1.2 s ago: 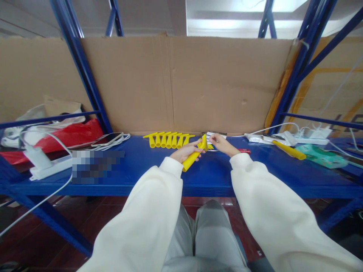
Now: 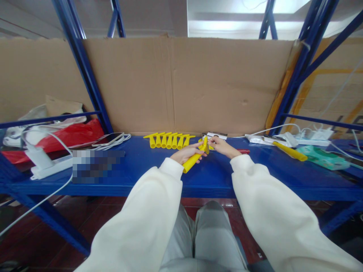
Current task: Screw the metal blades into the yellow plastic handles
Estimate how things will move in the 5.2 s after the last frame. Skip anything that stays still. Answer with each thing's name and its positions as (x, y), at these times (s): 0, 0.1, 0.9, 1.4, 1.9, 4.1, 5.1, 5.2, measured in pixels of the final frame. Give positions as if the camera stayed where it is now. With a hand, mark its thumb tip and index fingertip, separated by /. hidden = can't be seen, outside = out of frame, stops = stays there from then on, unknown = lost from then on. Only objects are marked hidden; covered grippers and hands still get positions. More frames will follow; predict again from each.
yellow plastic scraper handle: (195, 157) (195, 157) (195, 156) (195, 156) (195, 156) (186, 155) stops
red-handled screwdriver: (237, 152) (237, 152) (237, 152) (237, 152) (237, 152) (228, 150) (227, 146) (227, 145)
left hand: (203, 152)/(203, 142) (203, 152)/(203, 142) (203, 150)/(205, 141) (203, 150)/(205, 141) (204, 149)/(207, 139) (193, 148)/(191, 139) stops
right hand: (207, 142)/(208, 144) (207, 142)/(208, 145) (208, 140)/(207, 142) (207, 140)/(205, 141) (204, 138)/(205, 139) (229, 152)/(232, 151) (228, 149)/(230, 148) (227, 149)/(230, 148)

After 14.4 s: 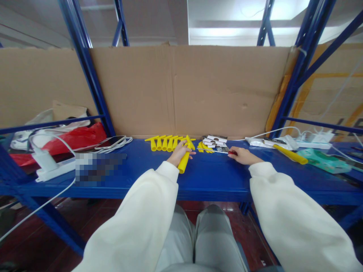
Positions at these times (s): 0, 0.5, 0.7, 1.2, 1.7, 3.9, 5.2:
yellow plastic scraper handle: (185, 157) (185, 158) (185, 158) (187, 157) (189, 158) (180, 140) (201, 144)
red-handled screwdriver: (227, 153) (229, 155) (229, 155) (236, 156) stops
black and white card sleeve: hidden hidden hidden hidden (216, 139) (195, 145) (199, 143)
left hand: (192, 150)/(188, 139) (192, 150)/(188, 140) (193, 150)/(189, 139) (195, 154)/(197, 145) (195, 154)/(190, 139) (180, 136)/(168, 132) (186, 132)/(185, 130)
right hand: (228, 154)/(228, 154) (231, 157)/(229, 157) (230, 156)/(229, 157) (227, 153)/(226, 151) (218, 140)/(223, 140) (199, 145)/(206, 146) (204, 138)/(211, 143)

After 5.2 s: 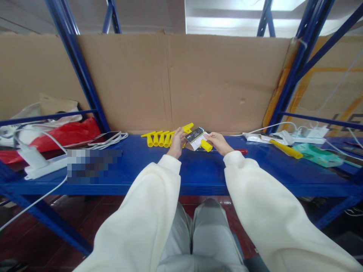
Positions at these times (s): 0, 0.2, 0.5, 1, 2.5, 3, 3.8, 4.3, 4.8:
yellow plastic scraper handle: (199, 139) (200, 140) (203, 142) (206, 145) (206, 150) (208, 152) (208, 152) (208, 155) (208, 156)
left hand: (183, 127)/(182, 126) (183, 127)/(183, 126) (184, 128)/(186, 126) (188, 129)/(180, 127) (191, 136)/(187, 131) (191, 135)/(190, 136) (190, 139)/(189, 135) (186, 140)/(185, 137) (186, 140)/(186, 136)
right hand: (201, 134)/(208, 138) (202, 133)/(209, 137) (201, 133)/(209, 137) (201, 133)/(209, 137) (199, 140)/(200, 137) (200, 138)/(201, 137) (198, 142)/(200, 137) stops

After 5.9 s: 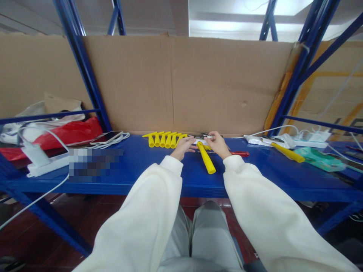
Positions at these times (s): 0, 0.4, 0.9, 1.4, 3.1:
right hand: (204, 138)/(207, 134) (196, 148)/(197, 140) (200, 147)/(198, 144) (201, 147)/(196, 144) unknown

